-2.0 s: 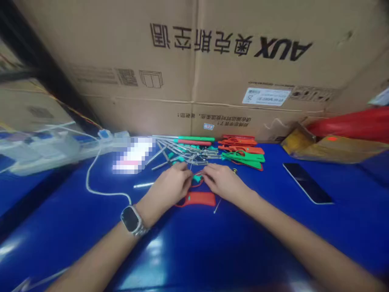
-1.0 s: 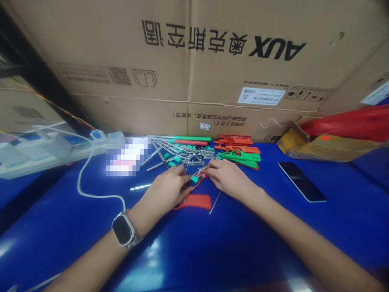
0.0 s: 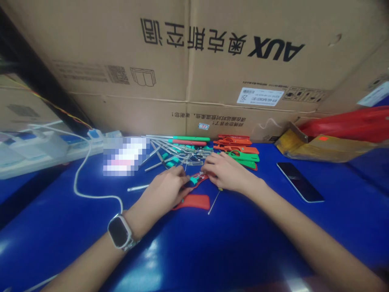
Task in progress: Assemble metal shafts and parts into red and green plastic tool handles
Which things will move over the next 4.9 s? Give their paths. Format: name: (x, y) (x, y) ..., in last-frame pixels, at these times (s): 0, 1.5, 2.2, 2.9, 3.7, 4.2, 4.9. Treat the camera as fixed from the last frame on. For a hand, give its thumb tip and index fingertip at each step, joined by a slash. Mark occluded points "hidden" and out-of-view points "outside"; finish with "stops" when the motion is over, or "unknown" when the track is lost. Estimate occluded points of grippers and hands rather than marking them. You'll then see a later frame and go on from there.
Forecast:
red lighter body with metal shaft: (193, 182) (192, 182) (188, 181) (180, 182) stops
left hand: (191, 188)/(190, 183) (188, 187)/(188, 181) (188, 188)/(183, 184) (168, 184)/(177, 180) (166, 186)/(172, 189) (167, 185)/(175, 182) (167, 183)/(173, 185)
right hand: (208, 173)/(204, 174) (209, 186)/(197, 173) (205, 189)/(197, 173) (205, 187)/(198, 175) (204, 189)/(198, 174) (205, 187)/(198, 174) (204, 184)/(195, 173)

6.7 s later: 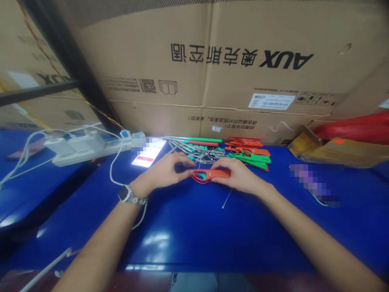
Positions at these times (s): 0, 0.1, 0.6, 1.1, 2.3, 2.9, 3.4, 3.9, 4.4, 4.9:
red lighter body with metal shaft: (196, 178) (194, 177) (195, 178) (194, 178) (196, 173) (199, 154) (187, 163) (190, 164) (192, 166) (191, 169)
red plastic handle cover: (211, 174) (209, 175) (209, 177) (209, 176) (207, 174) (208, 163) (196, 173) (197, 176) (196, 179) (195, 180)
left hand: (192, 172)/(195, 168) (193, 179)/(195, 169) (190, 177)/(195, 177) (191, 179)/(193, 178) (201, 176)/(197, 176) (192, 148)/(183, 149) (186, 139)/(185, 155) (191, 143)/(188, 156) (198, 145)/(195, 155) (186, 141)/(190, 159)
right hand: (212, 179)/(211, 172) (211, 180)/(210, 174) (211, 182)/(211, 176) (211, 184)/(212, 177) (212, 179)/(215, 177) (211, 169)/(218, 173) (193, 183)/(196, 171) (188, 193)/(190, 175) (197, 202)/(201, 194) (191, 189)/(201, 189)

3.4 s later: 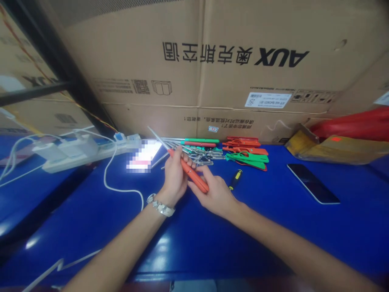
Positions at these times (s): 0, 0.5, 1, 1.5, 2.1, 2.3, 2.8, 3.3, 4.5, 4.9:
red lighter body with metal shaft: (184, 165) (187, 167) (189, 168) (188, 172) (188, 173) (196, 162) (195, 171) (164, 157) (191, 178) (192, 178)
red plastic handle cover: (194, 176) (195, 179) (194, 182) (193, 183) (191, 186) (185, 198) (166, 196) (149, 195) hidden hidden
left hand: (182, 141)/(182, 158) (188, 145)/(185, 158) (195, 147)/(192, 157) (182, 143)/(187, 162) (192, 143)/(188, 161) (208, 160)/(199, 171) (199, 171)/(190, 182) (173, 157)/(165, 167) (199, 177)/(184, 189) (199, 177)/(186, 189)
right hand: (190, 186)/(193, 174) (186, 197)/(188, 178) (195, 206)/(199, 198) (189, 193)/(199, 192) (192, 197)/(203, 204) (203, 173)/(213, 181) (198, 168)/(206, 175) (178, 156)/(178, 154) (228, 143)/(227, 147) (219, 149)/(218, 150)

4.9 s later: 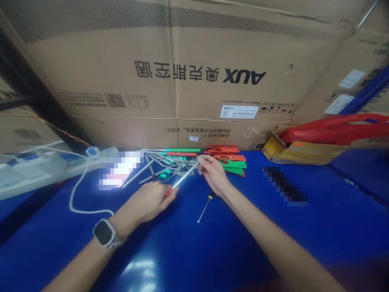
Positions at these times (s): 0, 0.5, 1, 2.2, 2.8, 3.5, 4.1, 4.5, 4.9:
red lighter body with metal shaft: (170, 192) (170, 188) (172, 190) (181, 185) (177, 182) (180, 185) (181, 184) (180, 187) (179, 188)
red plastic handle cover: hidden hidden hidden hidden (173, 185) (177, 189) (177, 189) (176, 192) (176, 193)
small green collar ring: (198, 163) hidden hidden hidden (189, 175) (189, 176) (192, 175) (189, 178) (188, 175)
left hand: (178, 189)/(164, 203) (172, 191)/(164, 199) (178, 191)/(176, 178) (179, 183)/(179, 162) (178, 187)/(173, 187) (180, 190)/(178, 196) (184, 192)/(183, 198) stops
right hand: (195, 161)/(196, 161) (168, 180)/(177, 181) (166, 185)/(179, 188) (177, 170)/(180, 185) (189, 160)/(198, 178) (192, 162)/(195, 180) (189, 163)/(201, 181) (190, 163)/(196, 181) (187, 164)/(195, 183)

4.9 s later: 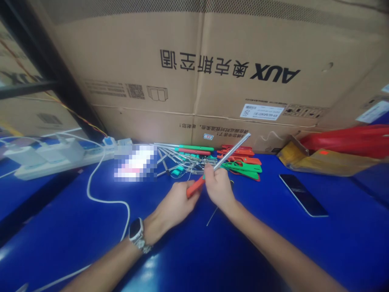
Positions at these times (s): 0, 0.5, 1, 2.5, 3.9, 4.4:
red lighter body with metal shaft: (195, 187) (194, 180) (195, 182) (188, 194) (191, 195) (179, 198)
black and yellow screwdriver: (215, 210) (215, 210) (215, 210) (215, 210) (212, 186) (198, 183)
left hand: (198, 192)/(195, 199) (205, 185)/(199, 194) (207, 190)/(196, 197) (190, 175)/(180, 191) (191, 189)/(195, 187) (193, 170)/(186, 186)
right hand: (205, 163)/(212, 183) (207, 162)/(209, 181) (205, 167)/(196, 178) (198, 197)/(193, 190) (214, 170)/(211, 167) (191, 182)/(188, 175)

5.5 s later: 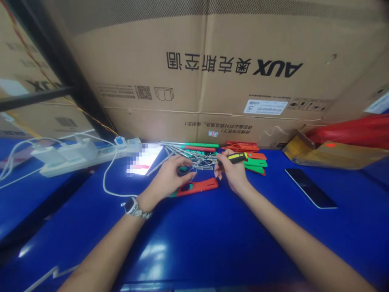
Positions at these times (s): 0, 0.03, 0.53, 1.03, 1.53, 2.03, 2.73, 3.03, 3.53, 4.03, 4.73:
red lighter body with metal shaft: (184, 189) (184, 189) (184, 189) (193, 189) (201, 185) (199, 185) (201, 187) (203, 187) (205, 187) (203, 188) (207, 188)
red plastic handle cover: (199, 187) (199, 187) (199, 187) (203, 186) (206, 183) (204, 183) (206, 185) (207, 185) stops
black and yellow screwdriver: (229, 161) (230, 160) (235, 163) (233, 162) (236, 161) (230, 163) (215, 158) (216, 158) (218, 158) (212, 159) (217, 160)
left hand: (196, 172)/(193, 167) (198, 174)/(195, 167) (198, 173)/(198, 175) (200, 176)/(201, 179) (213, 188)/(210, 180) (210, 187)/(210, 180) (213, 174)/(211, 172) (214, 170)/(214, 173) (221, 172)/(216, 168) (215, 171)/(218, 173) (217, 174)/(217, 172)
right hand: (215, 154)/(223, 159) (217, 155)/(226, 160) (220, 157)/(229, 163) (220, 156)/(229, 163) (230, 157)/(238, 163) (224, 160)/(231, 166) (203, 151)/(212, 160) (203, 155)/(210, 157) (210, 159)/(224, 159) (215, 162)/(212, 155) (213, 164)/(219, 163)

